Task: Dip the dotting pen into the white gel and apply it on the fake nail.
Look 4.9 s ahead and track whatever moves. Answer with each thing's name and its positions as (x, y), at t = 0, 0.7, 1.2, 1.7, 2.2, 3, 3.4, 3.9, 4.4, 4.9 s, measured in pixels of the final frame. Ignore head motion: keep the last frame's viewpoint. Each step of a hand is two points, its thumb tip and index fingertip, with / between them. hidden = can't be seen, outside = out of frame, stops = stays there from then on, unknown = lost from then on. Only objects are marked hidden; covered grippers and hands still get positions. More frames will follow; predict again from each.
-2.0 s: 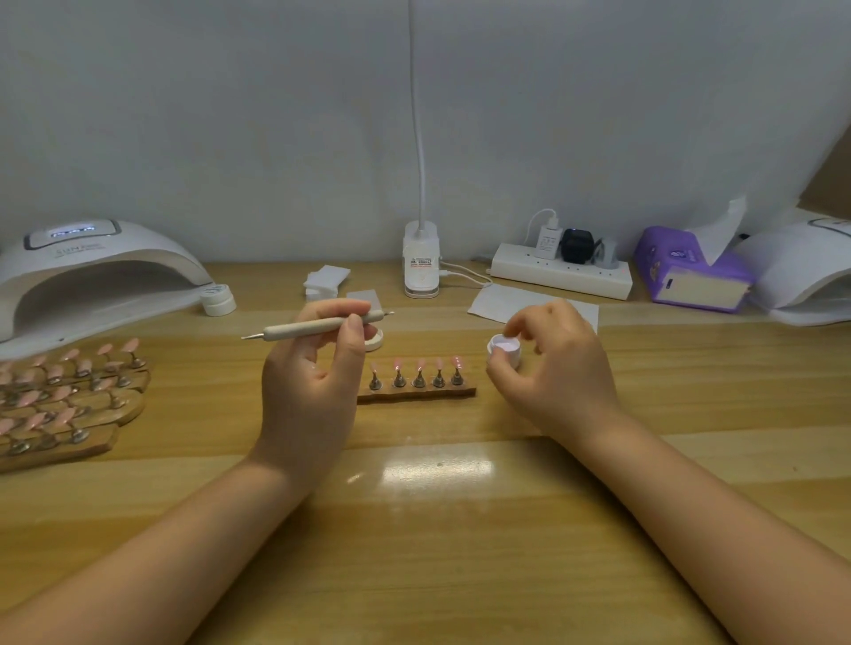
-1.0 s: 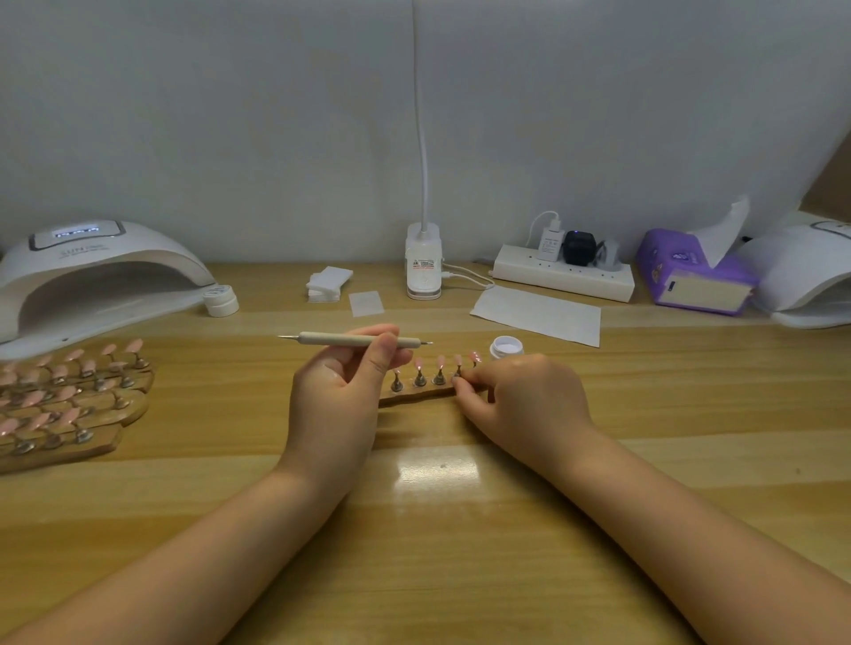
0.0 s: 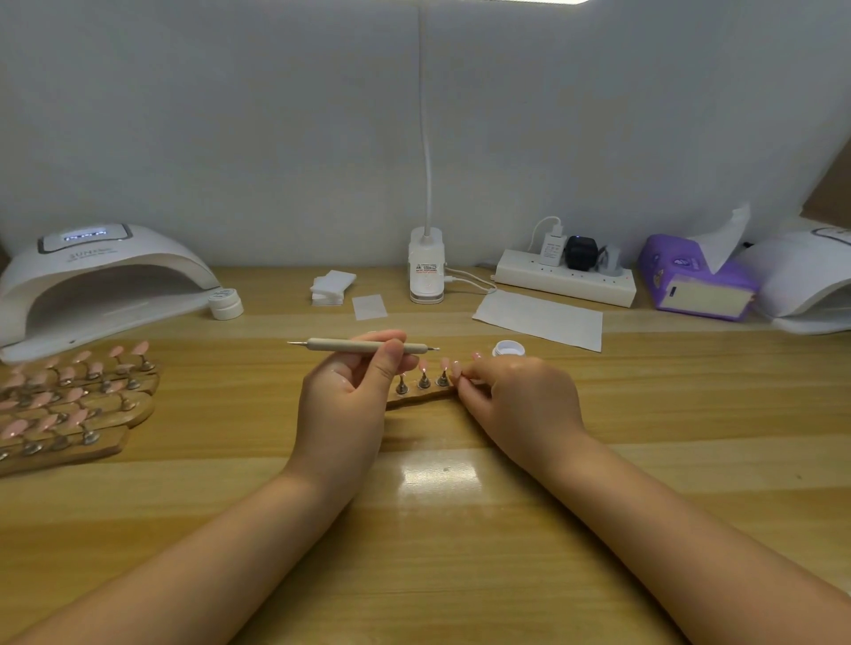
double-ended dotting pen: (363, 346) (374, 348) stops
left hand: (393, 339)/(404, 332) (411, 345)/(421, 335) (411, 350)/(418, 338) (416, 353)/(425, 340) (414, 352)/(424, 339) (405, 350)/(415, 339) (411, 355)/(423, 342) stops
right hand: (454, 361)/(459, 371) (450, 368)/(443, 359) stops

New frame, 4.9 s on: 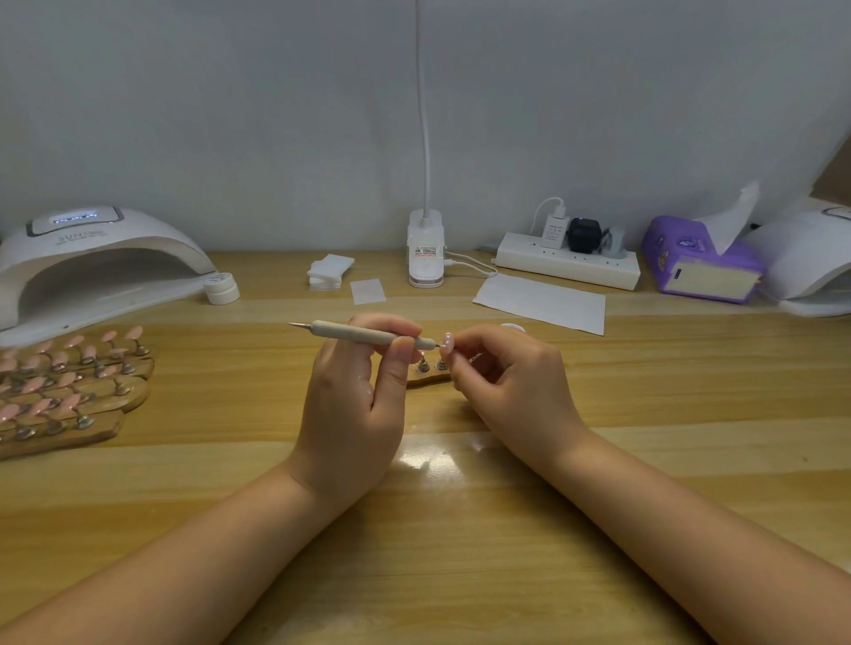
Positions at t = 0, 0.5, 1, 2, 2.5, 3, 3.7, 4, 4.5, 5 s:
left hand: (404, 334)/(420, 325) (409, 335)/(419, 328) (408, 334)/(420, 326) (406, 332)/(416, 324) (407, 334)/(418, 324) (407, 334)/(417, 325) (407, 335)/(417, 325) (410, 333)/(420, 324) (391, 323)/(406, 308) (396, 325)/(407, 318)
right hand: (449, 349)/(444, 347) (449, 352)/(442, 345) (450, 352)/(443, 347) (449, 347)/(442, 338) (449, 350)/(442, 340) (449, 349)/(442, 339) (448, 349)/(441, 339) (448, 349)/(441, 340) (457, 341)/(449, 331) (462, 341)/(457, 346)

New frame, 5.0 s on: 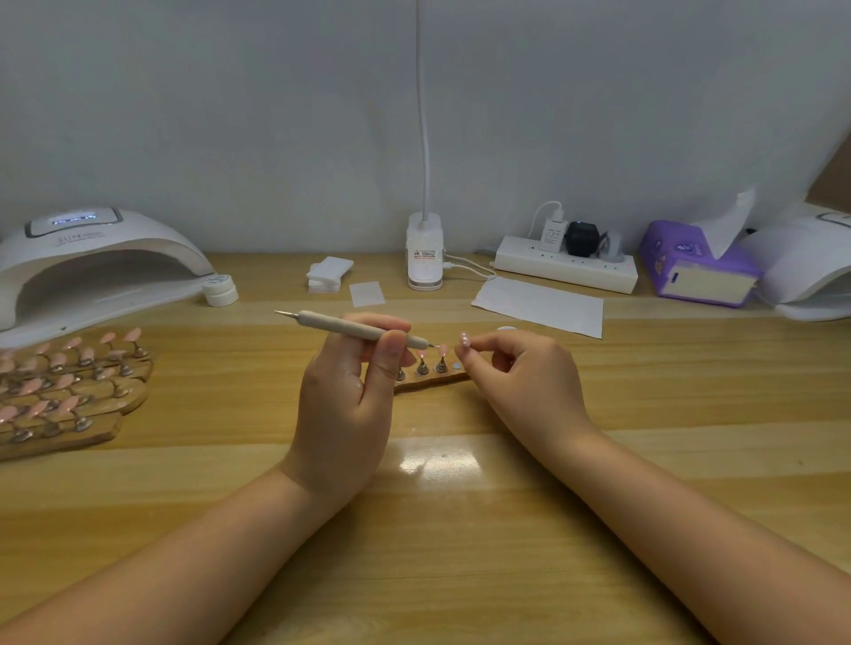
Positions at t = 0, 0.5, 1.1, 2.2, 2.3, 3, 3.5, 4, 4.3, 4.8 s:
double-ended dotting pen: (356, 330) (367, 334) (363, 332) (367, 332) (368, 333) (377, 340) (382, 340) (386, 342) (387, 343) (359, 323)
small open jar of white gel: (507, 328) (507, 328) (507, 328) (511, 338) (515, 329) (453, 348) (446, 352) stops
left hand: (395, 328)/(407, 321) (403, 334)/(413, 325) (399, 329)/(411, 325) (400, 335)/(415, 328) (403, 332)/(415, 327) (412, 339)/(424, 325) (416, 342)/(429, 332) (419, 345)/(431, 337) (421, 345)/(433, 337) (396, 322)/(409, 320)
right hand: (461, 344)/(456, 349) (454, 352)/(453, 351) (469, 360)/(489, 378) (500, 345)/(532, 293) (503, 336)/(539, 285) (452, 376)/(471, 314) (444, 380)/(464, 324) stops

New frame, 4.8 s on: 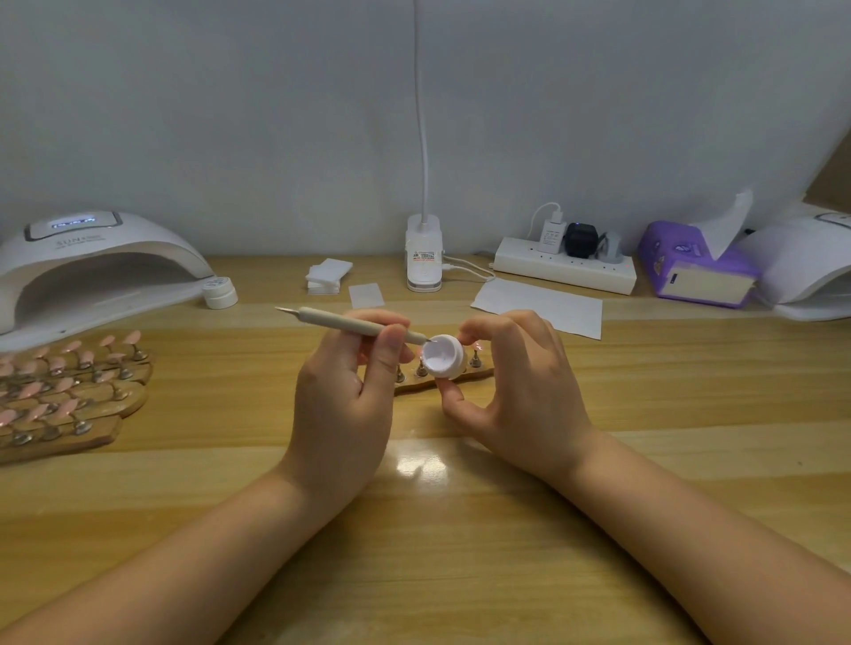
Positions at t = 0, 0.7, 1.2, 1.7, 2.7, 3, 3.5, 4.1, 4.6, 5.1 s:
double-ended dotting pen: (358, 326) (350, 316) (346, 321) (351, 308) (346, 311) (345, 320) (343, 324) (361, 332) (373, 339) (376, 339)
small open jar of white gel: (443, 356) (442, 354) (443, 351) (445, 350) (515, 313) (517, 336) stops
left hand: (395, 324)/(408, 322) (372, 304)/(390, 321) (364, 305)/(385, 325) (370, 299)/(398, 304) (375, 299)/(394, 308) (374, 307)/(390, 318) (375, 313)/(392, 317) (397, 322)/(406, 325) (406, 332)/(421, 330) (407, 334)/(422, 333)
right hand: (440, 381)/(464, 328) (436, 380)/(464, 324) (436, 377)/(463, 324) (441, 376)/(469, 326) (502, 324)/(545, 289) (507, 337)/(542, 308) (486, 347)/(506, 351) (462, 356)/(478, 372) (452, 365)/(452, 361) (450, 364)/(444, 355)

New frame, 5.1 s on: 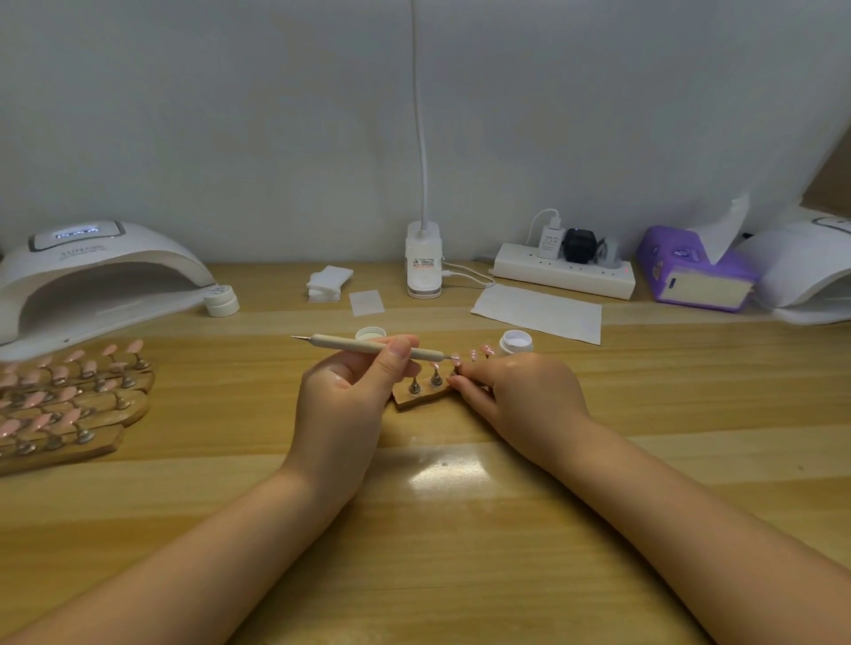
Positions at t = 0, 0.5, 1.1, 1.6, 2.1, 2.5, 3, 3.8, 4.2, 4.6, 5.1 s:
double-ended dotting pen: (376, 347) (374, 349) (362, 347) (359, 337) (375, 347) (368, 344) (374, 347) stops
left hand: (407, 342)/(422, 340) (406, 343)/(421, 342) (385, 330)/(407, 333) (384, 326)/(404, 332) (411, 346)/(423, 338) (399, 342)/(414, 334) (405, 349)/(419, 340) stops
right hand: (451, 371)/(445, 361) (456, 366)/(450, 367) (460, 380)/(451, 382) (456, 373)/(451, 375) (451, 374)/(443, 368) stops

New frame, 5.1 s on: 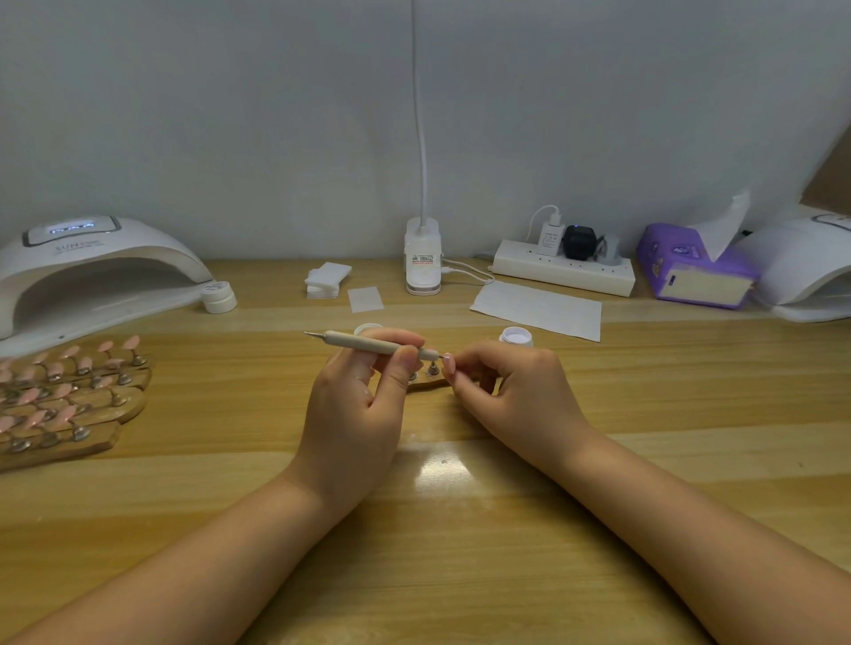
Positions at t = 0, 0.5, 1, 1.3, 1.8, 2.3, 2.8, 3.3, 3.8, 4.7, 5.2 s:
double-ended dotting pen: (379, 346) (365, 342) (365, 342) (361, 343) (371, 345) (380, 350) (381, 349) (372, 346) (378, 349) (352, 340) (338, 331)
pink fake nail on metal stand: (449, 364) (449, 362) (452, 358) (456, 352) (456, 351) (455, 351) (454, 352) (454, 351) (454, 351) (459, 349) (461, 347)
left hand: (409, 346)/(423, 340) (398, 338)/(413, 327) (399, 337)/(416, 327) (396, 336)/(413, 320) (405, 339)/(420, 323) (415, 347)/(424, 331) (414, 345)/(423, 333) (406, 342)/(420, 326) (413, 348)/(427, 335) (387, 333)/(404, 317) (368, 324)/(384, 313)
right hand: (449, 370)/(440, 368) (451, 372)/(440, 363) (452, 367)/(443, 360) (454, 356)/(444, 350) (453, 359)/(448, 360) (453, 359)/(446, 351) (451, 360)/(444, 354) (452, 362)/(445, 354) (452, 362)/(445, 354) (456, 353)/(448, 346) (455, 352)/(448, 345)

